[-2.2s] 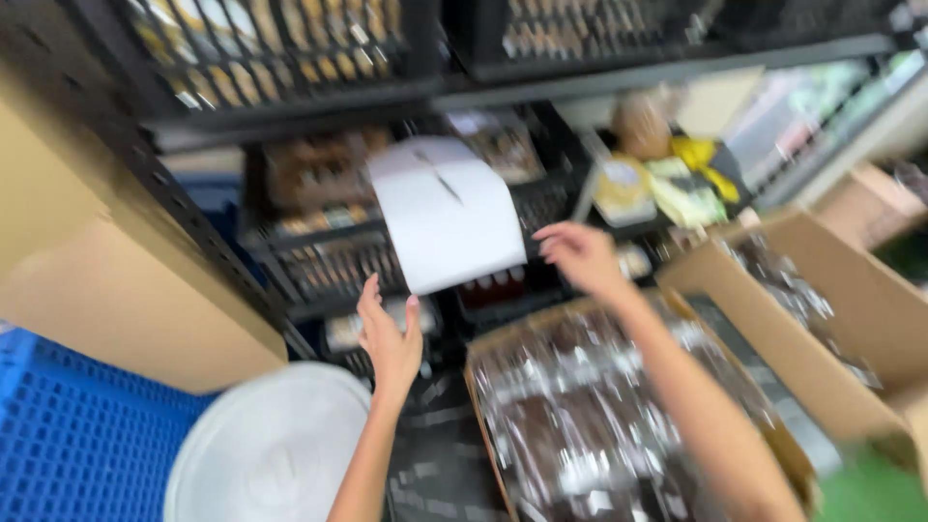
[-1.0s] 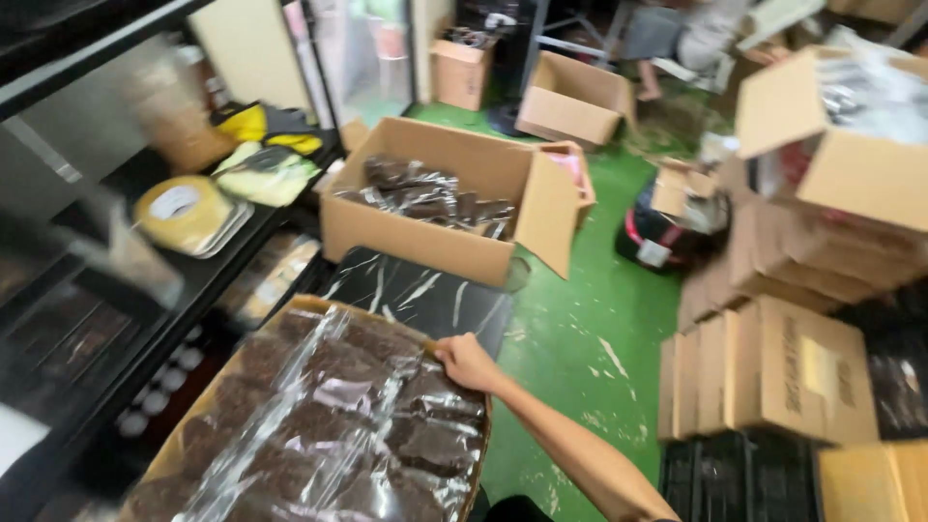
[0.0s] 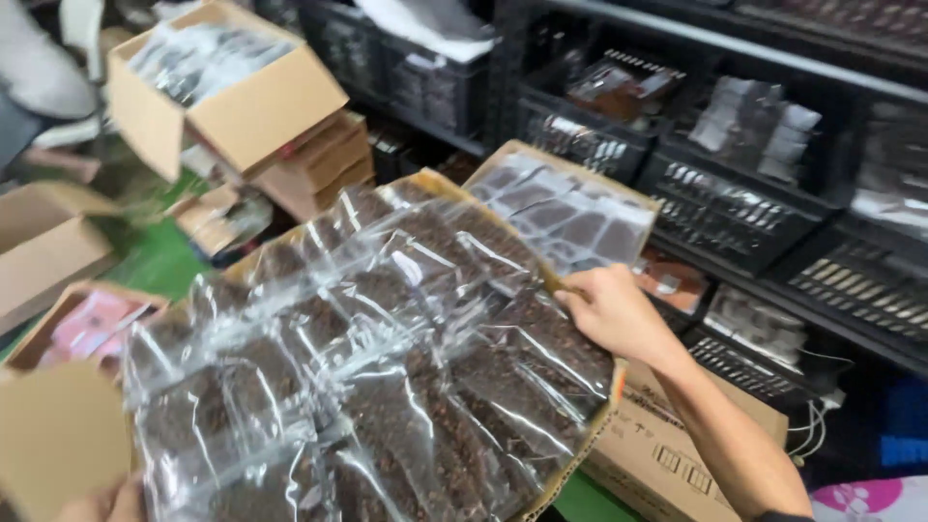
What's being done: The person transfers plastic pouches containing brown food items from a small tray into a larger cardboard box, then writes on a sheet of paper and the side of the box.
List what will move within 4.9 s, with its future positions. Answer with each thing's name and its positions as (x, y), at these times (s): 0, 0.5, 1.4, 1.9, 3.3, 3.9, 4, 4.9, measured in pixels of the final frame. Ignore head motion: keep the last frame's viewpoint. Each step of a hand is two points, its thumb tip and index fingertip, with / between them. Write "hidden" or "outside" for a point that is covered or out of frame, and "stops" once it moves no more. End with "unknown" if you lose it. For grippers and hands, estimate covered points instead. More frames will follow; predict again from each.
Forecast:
shallow cardboard tray of pouches: (370, 362) (511, 187) (548, 188) (533, 153) hidden hidden hidden hidden
large open cardboard box: (51, 442) (51, 442) (51, 442) (509, 168) outside outside outside outside
right hand: (562, 296)/(571, 313) (701, 239)/(712, 260) (678, 282)/(681, 275) (648, 210)/(685, 187) (24, 379)/(5, 381) (22, 423)/(39, 387) (23, 421)/(33, 395) outside

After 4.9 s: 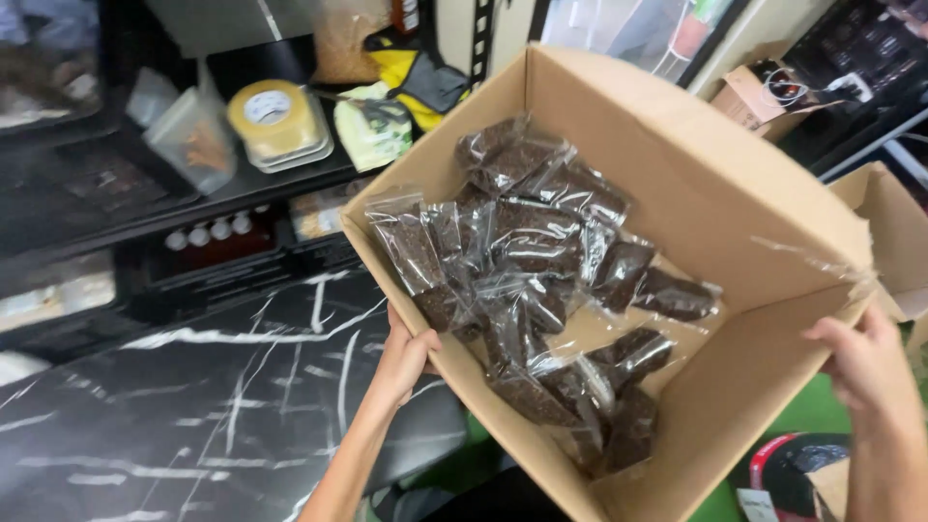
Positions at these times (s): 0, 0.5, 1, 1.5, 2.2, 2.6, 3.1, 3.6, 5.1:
large open cardboard box: (602, 283) (310, 389) (296, 366) (258, 367) stops
pair of clear pouches of brown food: hidden hidden (52, 377) (180, 328) outside outside outside stops
clear pouch of brown food: hidden hidden (153, 332) (199, 306) outside outside (27, 432) outside outside
left hand: (435, 339)/(404, 291) outside outside (219, 327)/(189, 288) outside outside (15, 512)/outside outside outside
right hand: (808, 331)/(819, 301) (535, 291)/(532, 253) (424, 235)/(431, 203) (259, 311)/(231, 280) outside outside (57, 406)/(33, 397) (172, 399)/(152, 324) outside

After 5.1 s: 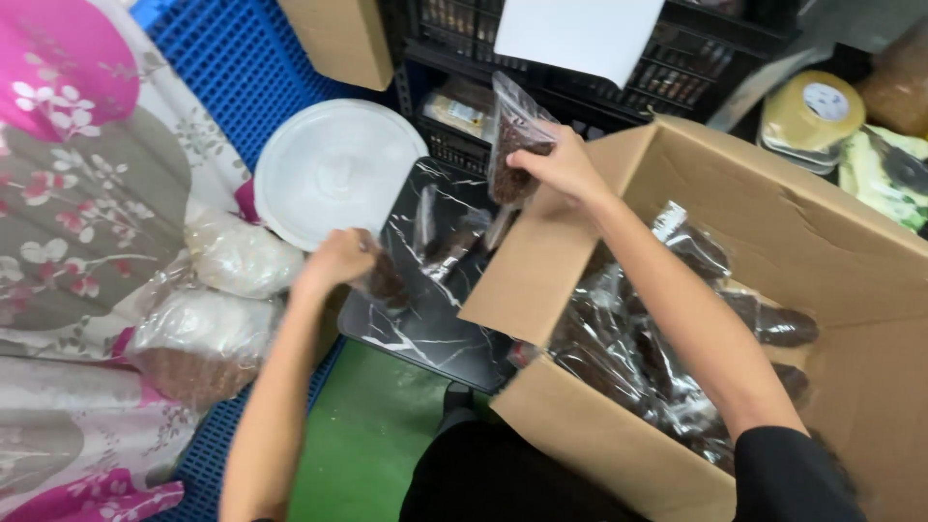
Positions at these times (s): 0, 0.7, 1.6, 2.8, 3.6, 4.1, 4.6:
clear pouch of brown food: (502, 225) (502, 225) (489, 187) (466, 175) stops
clear pouch of brown food: (380, 276) (416, 271) stops
clear pouch of brown food: (516, 145) (434, 165) (437, 144) stops
clear pouch of brown food: hidden hidden hidden (708, 385) (681, 411) (705, 396) (860, 306)
left hand: (376, 253)/(376, 256) (402, 179)/(403, 184) (459, 198)/(453, 196) (674, 384)/(710, 356) (642, 400)/(662, 377) (667, 390)/(685, 365) (802, 291)/(812, 265)
right hand: (502, 161)/(509, 130) (438, 167)/(435, 146) (507, 191)/(511, 195) (749, 355)/(753, 341) (663, 393)/(673, 383) (693, 374)/(704, 370) (797, 319)/(812, 309)

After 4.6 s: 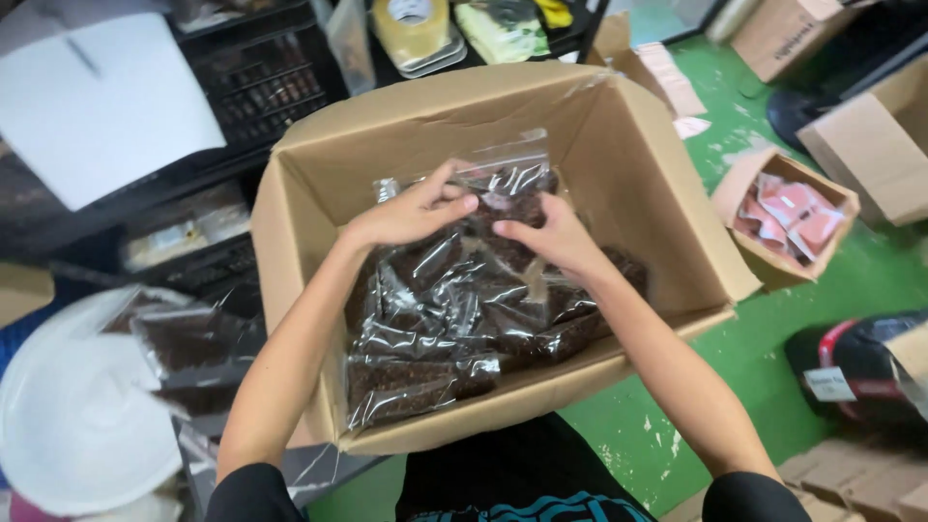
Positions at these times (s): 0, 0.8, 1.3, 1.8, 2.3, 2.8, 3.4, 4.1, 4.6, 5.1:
clear pouch of brown food: (207, 460) (207, 460) (207, 460) (207, 460) (207, 448) (201, 407) stops
clear pouch of brown food: hidden (401, 268) outside (144, 456) (130, 451) (137, 384) (150, 387) stops
clear pouch of brown food: (510, 188) (523, 204) (149, 487) (212, 389) (207, 393) hidden hidden hidden hidden hidden
clear pouch of brown food: hidden hidden (406, 210) (406, 210) (406, 210) (406, 210) (404, 200) (456, 192) (87, 381) (171, 466)
clear pouch of brown food: hidden hidden (520, 202) (520, 202) (520, 202) (520, 202) (530, 189) (515, 216) (515, 159) (211, 501)
left hand: (475, 208)/(472, 174) (416, 313)/(393, 232) outside (162, 410)/(166, 389) (107, 440)/(171, 427) (134, 391)/(178, 388) (363, 234)/(338, 207) (460, 202)/(457, 185) (33, 449)/(29, 395) (180, 493)/(168, 481)
right hand: (493, 227)/(500, 206) (512, 231)/(505, 198) (173, 476)/(174, 431) (214, 382)/(225, 355) (240, 398)/(280, 387) (241, 442)/(264, 411) (528, 205)/(521, 194) (513, 245)/(521, 203) (524, 190)/(563, 177) outside/(210, 480)

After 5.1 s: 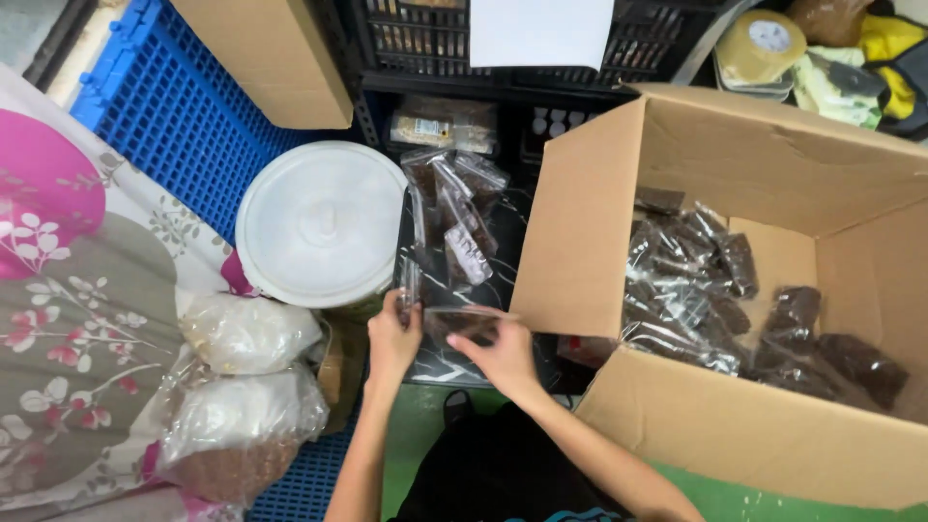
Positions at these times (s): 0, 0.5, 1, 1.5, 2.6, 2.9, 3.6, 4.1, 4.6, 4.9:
clear pouch of brown food: (464, 325) (460, 298) stops
clear pouch of brown food: (660, 200) (660, 200) (660, 200) (644, 210) (868, 263) (849, 164) (396, 338) (422, 340) (427, 326) (427, 326)
clear pouch of brown food: hidden hidden (742, 230) (721, 238) outside outside (467, 348) (445, 336) stops
clear pouch of brown food: hidden hidden hidden (759, 276) outside outside (579, 333) (548, 313) (745, 170) (605, 196)
left hand: (414, 309)/(407, 295) (425, 316)/(380, 279) (639, 218)/(652, 171) (634, 220)/(614, 191) (867, 217)/(912, 219) (829, 116)/(884, 101) (372, 344)/(381, 330) (433, 359)/(400, 325) (593, 333)/(554, 238) (568, 227)/(559, 184)
right hand: (454, 343)/(467, 310) (463, 382)/(483, 338) (770, 257)/(762, 234) (715, 257)/(723, 249) outside outside (501, 368)/(489, 339) (490, 369)/(467, 337) (766, 122)/(753, 107) (632, 271)/(634, 172)

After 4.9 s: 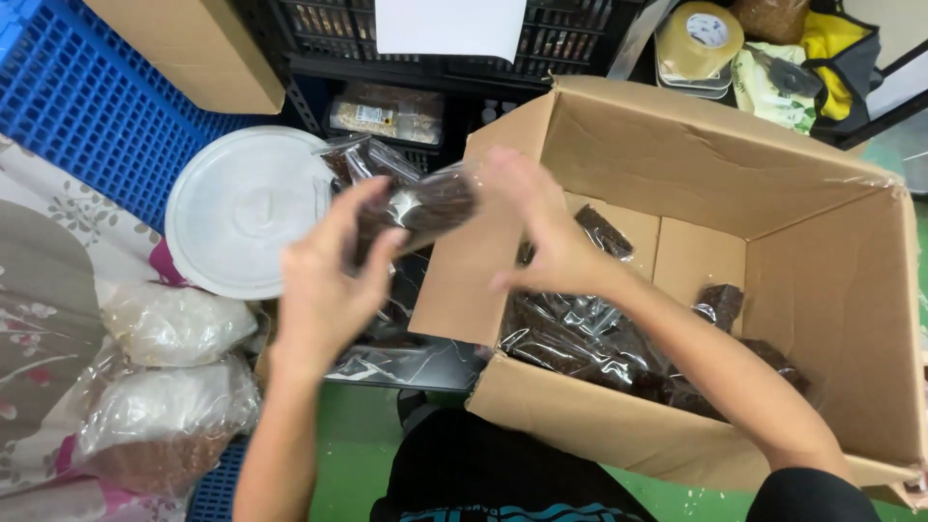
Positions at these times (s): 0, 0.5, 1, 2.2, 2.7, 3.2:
clear pouch of brown food: (420, 207) (433, 204) (435, 223) hidden hidden hidden
clear pouch of brown food: (602, 232) (602, 232) (572, 222) (649, 158) (649, 221) (533, 198)
left hand: (406, 236)/(390, 191) (443, 221)/(441, 212) (541, 257)/(538, 238) (523, 301)/(590, 215) unknown
right hand: (487, 281)/(497, 176) (486, 317)/(474, 285) (551, 224)/(558, 208) (619, 214)/(665, 171) (629, 211)/(621, 208) (535, 225)/(547, 191)

